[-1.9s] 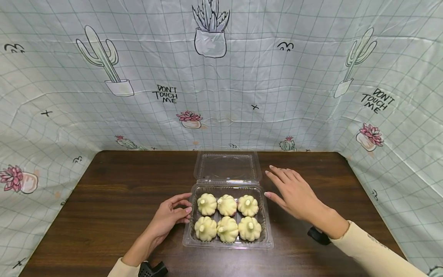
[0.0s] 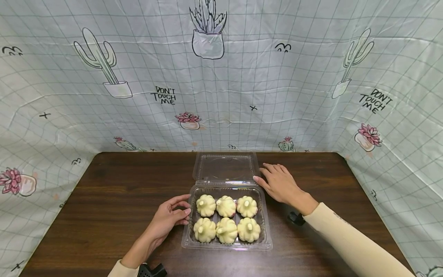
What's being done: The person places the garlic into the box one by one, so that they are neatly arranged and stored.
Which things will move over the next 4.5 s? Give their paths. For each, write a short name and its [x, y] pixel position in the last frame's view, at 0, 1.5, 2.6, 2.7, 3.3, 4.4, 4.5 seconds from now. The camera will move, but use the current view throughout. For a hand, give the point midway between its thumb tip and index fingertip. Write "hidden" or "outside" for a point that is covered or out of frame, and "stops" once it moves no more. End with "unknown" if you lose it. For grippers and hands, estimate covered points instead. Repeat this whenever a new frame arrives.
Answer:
right hand: [259, 173] [258, 173] [259, 171] [259, 171] [259, 172] [263, 181] [263, 181]

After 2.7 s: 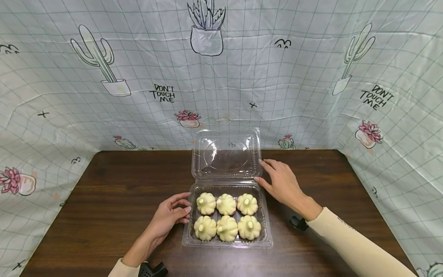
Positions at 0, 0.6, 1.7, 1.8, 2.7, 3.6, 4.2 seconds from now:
clear plastic clamshell box: [227, 199] [227, 197] [228, 203] [228, 203] [228, 210] [227, 213] [228, 214]
right hand: [259, 169] [259, 170] [263, 179] [263, 179] [268, 185] [265, 188] [266, 189]

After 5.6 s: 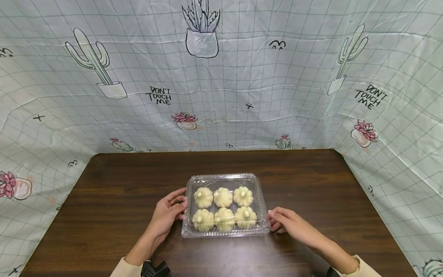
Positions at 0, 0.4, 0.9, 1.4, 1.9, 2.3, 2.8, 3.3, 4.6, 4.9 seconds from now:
clear plastic clamshell box: [224, 205] [224, 205] [224, 206] [224, 206] [224, 207] [225, 207] [224, 204] [225, 198] [225, 194] [225, 194]
left hand: [190, 194] [189, 194] [189, 194] [189, 198] [188, 225] [191, 236] [193, 232] [195, 226] [196, 221] [195, 220]
right hand: [268, 215] [264, 224] [262, 232] [261, 232] [262, 232] [261, 233] [261, 230] [260, 226] [259, 221] [259, 221]

